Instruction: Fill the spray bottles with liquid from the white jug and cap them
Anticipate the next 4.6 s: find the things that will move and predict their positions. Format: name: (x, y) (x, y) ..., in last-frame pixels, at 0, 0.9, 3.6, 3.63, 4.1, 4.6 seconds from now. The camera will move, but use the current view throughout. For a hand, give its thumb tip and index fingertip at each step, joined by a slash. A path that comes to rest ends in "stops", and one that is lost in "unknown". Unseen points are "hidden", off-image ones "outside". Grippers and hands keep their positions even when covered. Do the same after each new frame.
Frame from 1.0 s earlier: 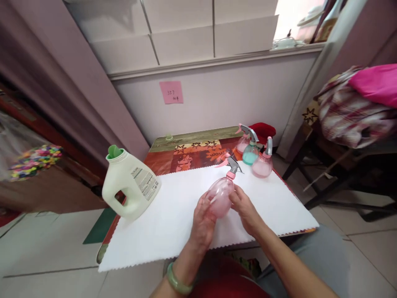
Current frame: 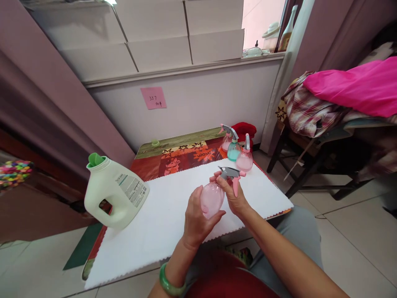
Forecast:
white plastic jug with green spout: (117, 195) (117, 195) (117, 195) (117, 195) (117, 195) (124, 191)
clear pink spray bottle body: (212, 199) (216, 196) (188, 169) (189, 169) (192, 170) (192, 170)
grey and pink trigger spray head with tube: (230, 174) (240, 173) (225, 176) stops
left hand: (221, 210)/(203, 188) (211, 204)/(202, 189) (197, 173)/(182, 162) (197, 173)/(183, 162) (190, 178)/(174, 167) unknown
right hand: (218, 179)/(217, 175) (222, 168)/(222, 176) (225, 178)/(228, 176) (226, 178)/(229, 176) (226, 180)/(227, 173) (213, 199)/(208, 192)

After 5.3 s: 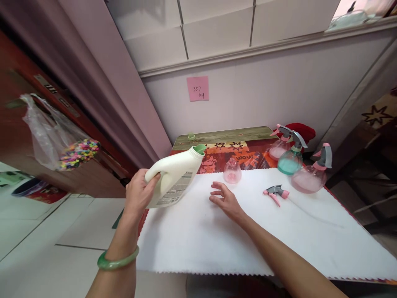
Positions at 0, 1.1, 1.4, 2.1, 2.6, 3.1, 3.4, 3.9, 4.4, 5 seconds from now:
white plastic jug with green spout: (173, 178) (179, 186) (179, 175) (179, 158) (182, 155) (182, 153) (182, 153) (181, 152) stops
left hand: (159, 175)/(154, 176) (166, 204)/(182, 195) (167, 194)/(181, 177) (169, 170)/(173, 159) (173, 166)/(176, 156) (173, 164)/(178, 154) (173, 163)/(178, 154) (173, 163)/(179, 151) stops
right hand: (211, 197)/(212, 185) (193, 194)/(195, 180) (198, 183)/(200, 168) (199, 165)/(203, 155) (210, 160)/(212, 157) (213, 157)/(212, 159) (215, 157)/(212, 159) stops

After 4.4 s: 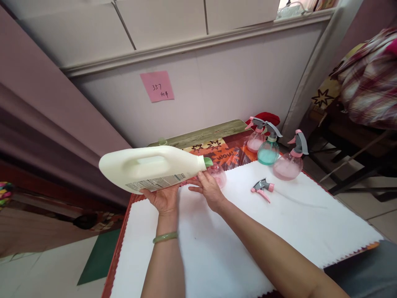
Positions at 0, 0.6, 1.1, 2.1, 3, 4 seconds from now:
white plastic jug with green spout: (151, 169) (149, 167) (147, 166) (145, 164) (143, 163) (142, 162)
left hand: (139, 188)/(150, 169) (135, 188)/(146, 169) (134, 187)/(144, 168) (131, 186)/(142, 166) (129, 186)/(141, 166) (129, 185)/(139, 165)

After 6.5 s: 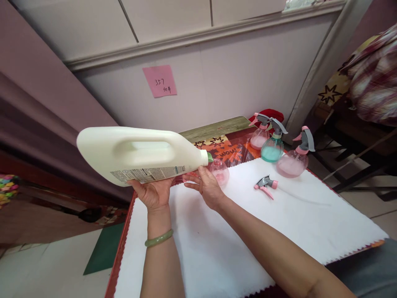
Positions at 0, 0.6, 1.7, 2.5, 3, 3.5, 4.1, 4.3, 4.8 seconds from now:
right hand: (199, 164)/(193, 168) (198, 163)/(193, 168) (198, 163)/(193, 168) (199, 164)/(193, 168) (199, 164)/(193, 167) (200, 164)/(194, 167) (201, 164)/(195, 168) (201, 164)/(195, 167) (217, 179)/(210, 181)

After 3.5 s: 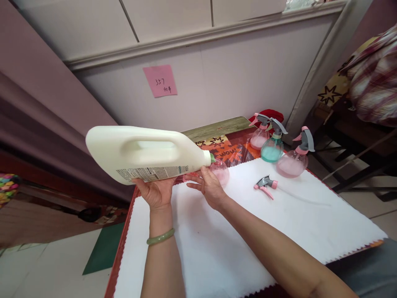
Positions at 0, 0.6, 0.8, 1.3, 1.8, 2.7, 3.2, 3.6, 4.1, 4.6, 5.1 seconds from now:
right hand: (201, 164)/(195, 167) (202, 164)/(196, 168) (202, 164)/(196, 167) (218, 179)/(211, 180) (222, 183)/(236, 168) (214, 181)/(226, 165) stops

